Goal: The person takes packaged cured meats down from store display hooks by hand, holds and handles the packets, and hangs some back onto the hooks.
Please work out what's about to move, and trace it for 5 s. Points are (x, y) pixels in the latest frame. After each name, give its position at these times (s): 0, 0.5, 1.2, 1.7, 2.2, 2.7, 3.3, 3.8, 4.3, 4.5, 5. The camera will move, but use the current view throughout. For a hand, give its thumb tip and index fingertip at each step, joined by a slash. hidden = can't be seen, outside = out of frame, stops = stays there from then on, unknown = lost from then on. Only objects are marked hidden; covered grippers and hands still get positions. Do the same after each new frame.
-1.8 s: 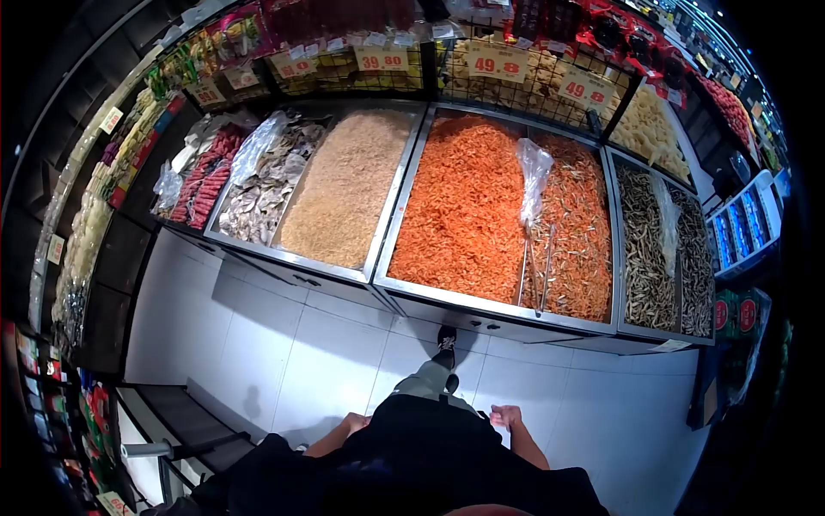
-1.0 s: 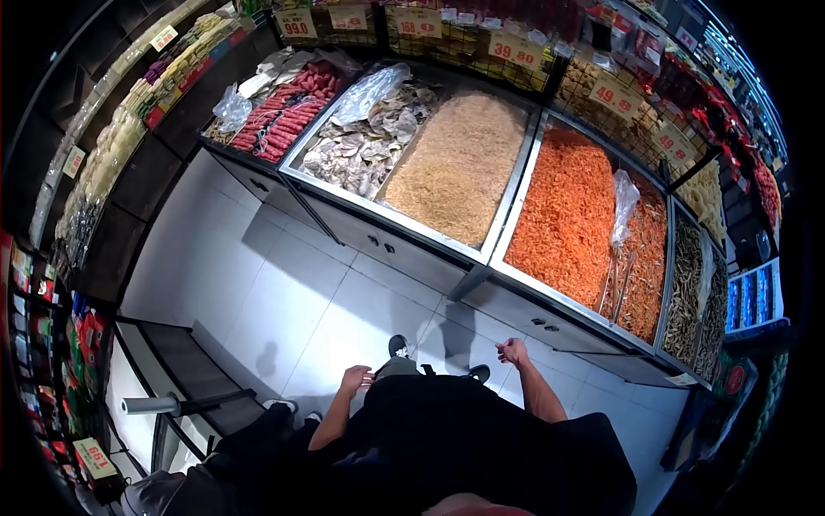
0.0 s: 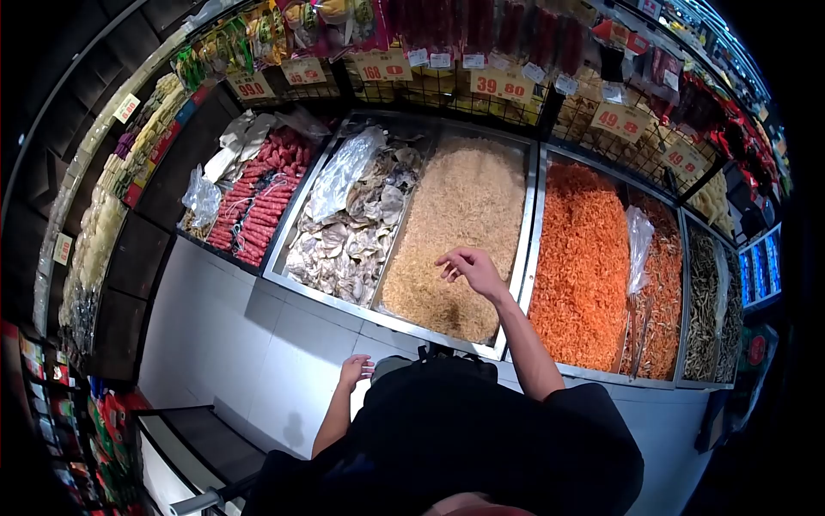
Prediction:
red-topped sausage packet: (438, 28) (438, 28) (438, 28) (437, 23) (394, 101) (336, 249) (324, 256) (335, 256) (341, 243) (342, 253) hidden
red-topped sausage packet: hidden hidden hidden hidden (428, 14) (428, 14) (425, 11) (375, 27) (344, 215) (343, 226) (323, 240)
left hand: (364, 359)/(370, 359) (357, 373)/(362, 372) (320, 336)/(327, 337) (305, 332)/(312, 334) (331, 288)/(338, 296) (324, 240)/(337, 239) (314, 249)/(325, 246) (325, 249)/(335, 245) (346, 234)/(357, 228) (345, 243)/(355, 239) (319, 247)/(329, 241)
right hand: (449, 258)/(440, 264) (452, 193)/(445, 192) (430, 39)/(461, 26) (425, 36)/(453, 31) (388, 114)/(389, 121) (384, 141)/(391, 146) (431, 22)/(454, 16) (414, 38)/(414, 42) (344, 240)/(357, 229) (345, 244)/(360, 234) (438, 23)/(458, 7)

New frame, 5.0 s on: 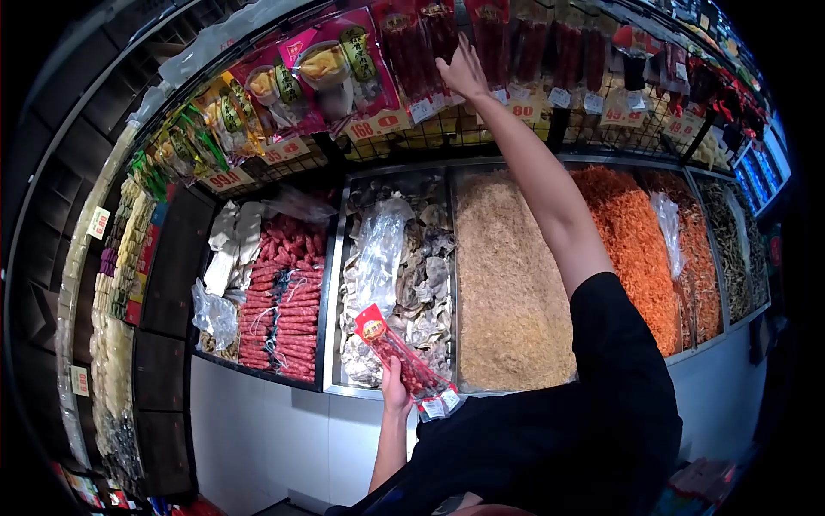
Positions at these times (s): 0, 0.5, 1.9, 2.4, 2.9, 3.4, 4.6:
red-topped sausage packet: (445, 46) (464, 76) (408, 369) (410, 370) (423, 357) hidden hidden
red-topped sausage packet: hidden hidden (444, 45) (462, 55) (442, 314) (426, 358) (414, 369)
left hand: (393, 360)/(398, 348) (397, 356)/(404, 346) (389, 362)/(406, 353) (393, 360)/(408, 351) (400, 347)/(421, 335) (407, 353)/(428, 345) (391, 364)/(415, 351)
right hand: (442, 59)/(459, 34) (458, 63)/(453, 67) (438, 67)/(457, 41) (463, 38)/(455, 49) (448, 327)/(450, 323) (431, 358)/(441, 343) (444, 58)/(454, 55)

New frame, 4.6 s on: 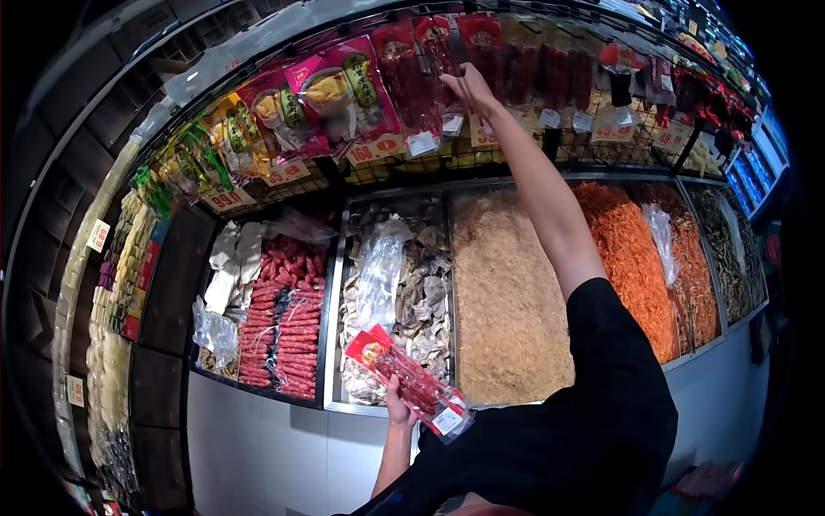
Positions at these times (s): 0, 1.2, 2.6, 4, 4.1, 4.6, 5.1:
red-topped sausage packet: (442, 72) (433, 357) (423, 375) hidden hidden hidden hidden
red-topped sausage packet: hidden (441, 63) (441, 63) (433, 58) (432, 58) (469, 83) (461, 243)
left hand: (392, 378)/(415, 366) (409, 363)/(422, 350) (416, 377)/(432, 358) (395, 396)/(405, 365) (394, 397)/(404, 365) (396, 398)/(405, 365) (403, 391)/(416, 362)
right hand: (440, 83)/(449, 80) (436, 370)/(438, 357) (435, 376)/(428, 360) (422, 75)/(452, 59) (421, 75)/(445, 65) (459, 50)/(447, 68) (468, 260)/(458, 254)

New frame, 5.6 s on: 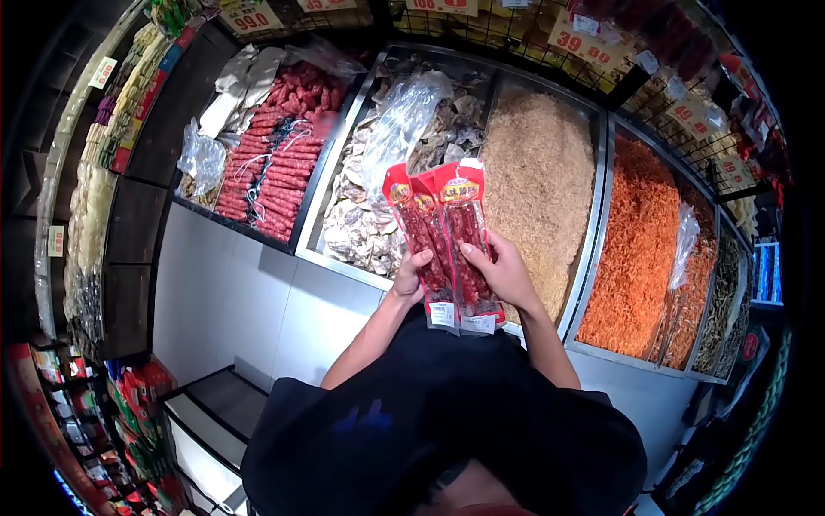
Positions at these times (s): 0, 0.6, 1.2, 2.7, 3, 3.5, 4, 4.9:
red-topped sausage packet: (467, 245) (510, 196) outside outside stops
left hand: (430, 254)/(445, 233) (406, 253)/(429, 232) (369, 251)/(389, 223) (365, 260)/(387, 232) (393, 237)/(408, 223) (432, 241)/(437, 228) (417, 252)/(424, 228) (438, 260)/(440, 234)
right hand: (461, 252)/(457, 242) (518, 187)/(502, 189) outside outside (437, 219)/(438, 179) (448, 269)/(455, 234) (443, 262)/(444, 234) (463, 265)/(458, 245)

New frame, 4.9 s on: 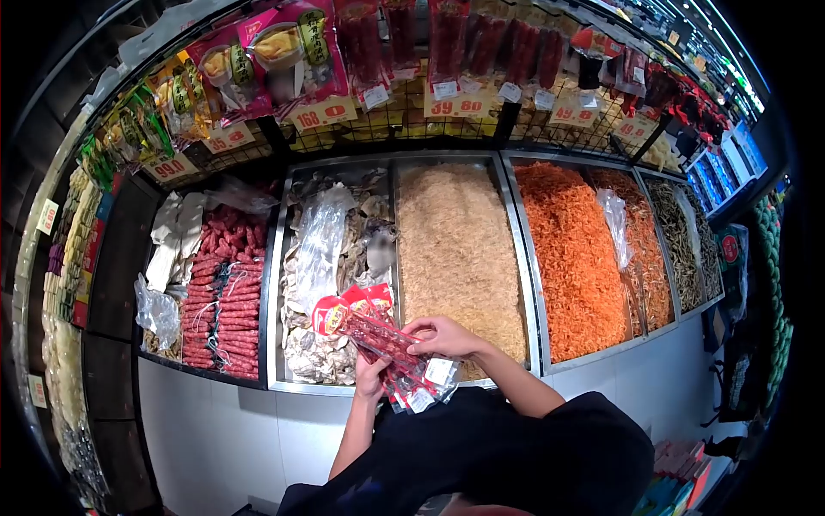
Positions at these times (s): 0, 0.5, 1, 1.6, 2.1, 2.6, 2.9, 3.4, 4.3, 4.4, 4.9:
red-topped sausage packet: hidden hidden (390, 342) (374, 350) (374, 349) (375, 351) (370, 349) (367, 349) (408, 320) (419, 281) (428, 57)
red-topped sausage packet: (387, 339) (395, 335) (444, 261) (432, 101) (416, 65) (415, 69) (409, 52) (401, 30) (407, 34) (407, 34) hidden
left hand: (389, 357)/(384, 333) (397, 351)/(392, 333) (381, 356)/(376, 337) (365, 366)/(363, 344) (366, 365)/(361, 343) (367, 366)/(359, 346) (365, 366)/(359, 345) (364, 367)/(354, 348) (392, 350)/(381, 330) (387, 352)/(378, 333) (381, 360)/(372, 342)
right hand: (411, 353)/(401, 338) (425, 347)/(418, 330) (463, 283)/(453, 246) (415, 82)/(448, 35) (392, 39)/(410, 2) (395, 40)/(421, 5) (390, 29)/outside (396, 56)/(402, 39) (422, 345)/(395, 305) (426, 309)/(402, 263) (422, 77)/(424, 25)

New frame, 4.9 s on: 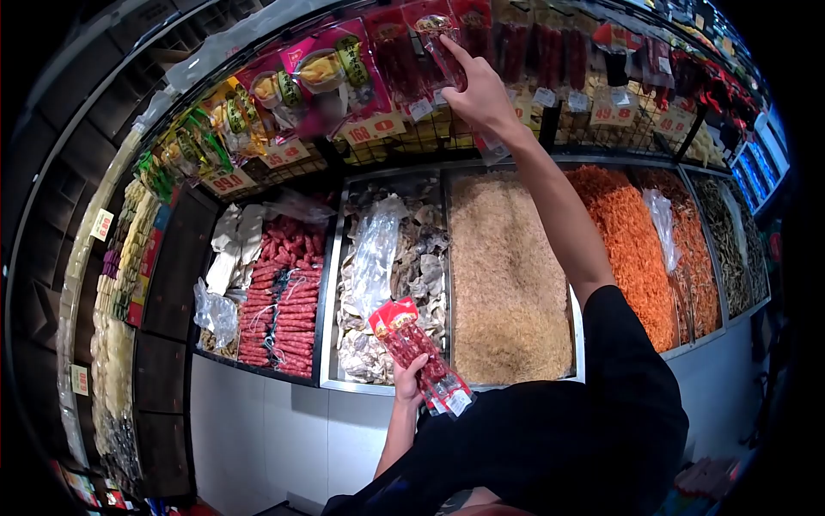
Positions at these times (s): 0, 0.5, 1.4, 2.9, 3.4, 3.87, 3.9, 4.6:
red-topped sausage packet: (420, 356) (420, 354) (422, 355) (440, 338) (470, 219) (458, 78) (457, 78) (445, 60)
red-topped sausage packet: (454, 72) (456, 73) (455, 66) (435, 51) (435, 51) hidden hidden hidden
left hand: (427, 359)/(420, 341) (427, 357)/(421, 341) (426, 357)/(421, 341) (441, 344)/(430, 328) (430, 350)/(429, 344) (419, 356)/(419, 347) stops
right hand: (452, 91)/(446, 42) (452, 88)/(446, 43) (449, 71)/(449, 42) (443, 378)/(440, 326) (476, 248)/(466, 199) (450, 89)/(450, 45) (450, 88)/(450, 44) (441, 77)/(443, 44)

